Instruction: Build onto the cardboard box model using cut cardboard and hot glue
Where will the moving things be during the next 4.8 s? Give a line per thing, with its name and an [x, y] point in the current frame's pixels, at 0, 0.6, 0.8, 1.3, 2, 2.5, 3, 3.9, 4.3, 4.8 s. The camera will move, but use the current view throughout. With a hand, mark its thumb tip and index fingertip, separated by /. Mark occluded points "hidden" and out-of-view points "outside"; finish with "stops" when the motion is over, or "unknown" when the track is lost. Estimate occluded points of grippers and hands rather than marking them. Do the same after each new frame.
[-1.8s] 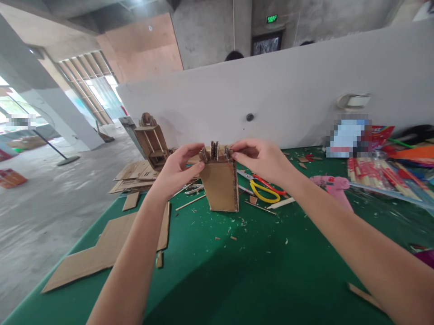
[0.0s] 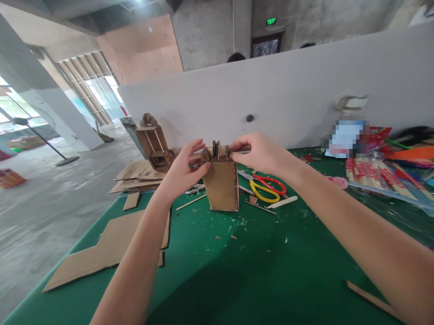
thin red string: hidden [232, 185] [232, 185] [229, 182] [230, 184] [225, 180] [206, 168] [223, 136] [244, 128] [291, 132]
left hand: [211, 166]/[206, 141] [204, 159]/[204, 145] [203, 159]/[204, 145] [205, 159]/[206, 145] [223, 179]/[219, 189] [218, 177]/[214, 185] [194, 170]/[188, 178] [192, 158]/[188, 148] [214, 147]/[216, 143] [215, 147]/[217, 144]
right hand: [230, 156]/[227, 155] [227, 150]/[222, 153] [222, 151]/[215, 155] [224, 139]/[221, 143] [218, 142]/[213, 145] [219, 143]/[215, 145] [219, 144]/[215, 146] [229, 139]/[220, 130] [275, 100]/[272, 109] [372, 99]/[333, 101]

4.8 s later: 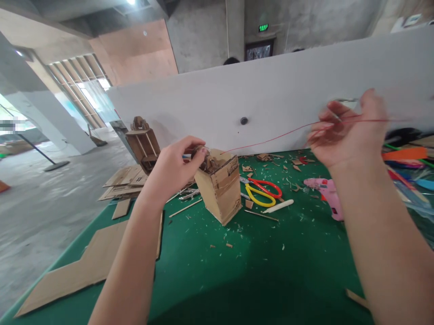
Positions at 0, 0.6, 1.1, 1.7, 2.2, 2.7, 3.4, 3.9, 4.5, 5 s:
thin red string: [285, 135] [411, 205] hidden hidden hidden hidden hidden hidden hidden hidden
left hand: [207, 152]/[209, 148] [197, 175]/[204, 140] [212, 172]/[213, 155] [216, 177]/[213, 170] [214, 178]/[212, 162] [213, 178]/[212, 165] [205, 170]/[206, 167] [209, 169]/[210, 167] [213, 172]/[216, 144] [215, 172]/[222, 155]
right hand: [365, 101]/[326, 104] [320, 144]/[310, 125] [237, 157]/[230, 157] [232, 161]/[230, 165] [239, 170]/[228, 173] [234, 173]/[230, 180] [233, 159]/[228, 157] [229, 161]/[223, 161] [234, 167]/[222, 160] [236, 167]/[224, 162]

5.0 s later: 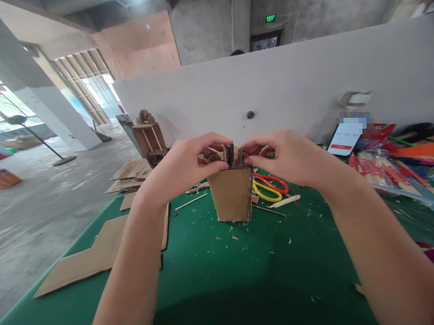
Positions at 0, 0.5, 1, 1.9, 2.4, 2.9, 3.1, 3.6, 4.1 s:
cardboard box model with pulley wheel: [231, 187] [231, 186] [230, 186] [231, 186] [235, 185] [240, 185] [239, 185] [238, 184] [220, 177]
left hand: [226, 162]/[233, 147] [218, 163]/[222, 149] [217, 162]/[220, 157] [236, 163]/[241, 144] [240, 163]/[240, 145] [242, 159]/[241, 132] [240, 181]/[238, 133] [234, 178]/[231, 141] [228, 171]/[216, 138]
right hand: [246, 159]/[234, 154] [247, 155]/[239, 148] [241, 156]/[237, 155] [254, 150]/[249, 145] [265, 191]/[277, 190] unknown

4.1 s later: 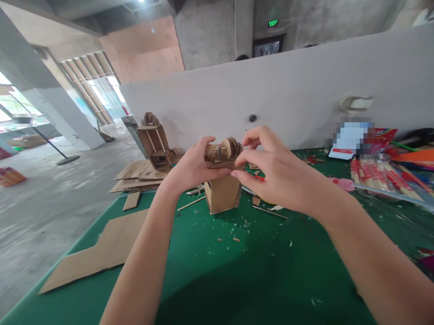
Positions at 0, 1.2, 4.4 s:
left hand: [230, 173]/[219, 140] [224, 167]/[221, 140] [238, 156]/[234, 140]
right hand: [239, 174]/[233, 163] [251, 159]/[239, 147] [304, 98]/[314, 95]

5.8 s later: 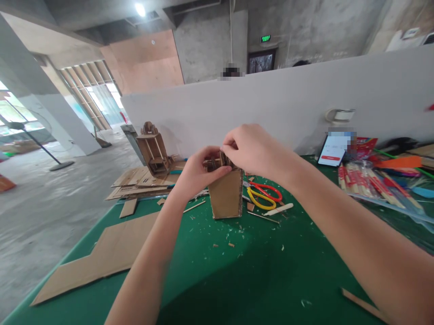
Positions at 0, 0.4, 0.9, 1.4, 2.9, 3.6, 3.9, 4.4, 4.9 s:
thin red string: [222, 155] [221, 160] [223, 172] [222, 179] [223, 185] [223, 189] [222, 190] [223, 187] [224, 185]
left hand: [230, 168]/[227, 154] [226, 168]/[224, 151] [217, 159]/[221, 152] [219, 161]/[220, 151] [220, 164]/[221, 151] [219, 163]/[223, 153] [220, 161]/[221, 152] [222, 162]/[221, 151] [216, 179]/[219, 148]
right hand: [227, 148]/[230, 159] [229, 165]/[223, 173] [240, 205]/[222, 178] [241, 219]/[219, 189] [248, 231]/[223, 205] [249, 234]/[226, 212] [247, 237]/[226, 219] [245, 222]/[233, 216] [239, 214]/[231, 212]

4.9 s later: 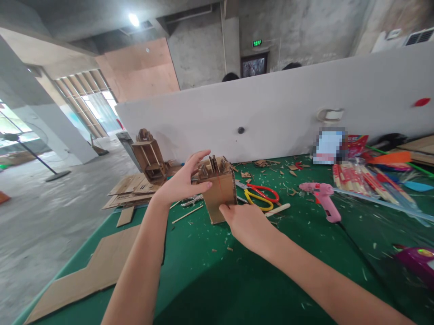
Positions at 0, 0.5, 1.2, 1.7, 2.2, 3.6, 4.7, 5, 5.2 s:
cardboard box model with pulley wheel: [219, 190] [219, 191] [218, 191] [223, 193] [219, 202] [219, 193] [212, 189] [208, 180] [209, 168]
thin red string: [220, 190] [220, 190] [227, 167] [224, 132] hidden [230, 210] [237, 224] stops
left hand: [211, 184]/[212, 153] [211, 180]/[211, 157] [211, 184]/[214, 157] [218, 196]/[228, 162] [217, 192]/[226, 163] [211, 188]/[214, 162] [208, 175]/[206, 154] [206, 162]/[200, 145] [210, 149]/[202, 133]
right hand: [235, 218]/[227, 216] [236, 219]/[226, 216] [263, 183]/[238, 179] [248, 91]/[217, 90] [232, 193]/[201, 203] [249, 253]/[233, 253] [254, 259]/[246, 247] [269, 266]/[249, 251] [262, 239]/[247, 228]

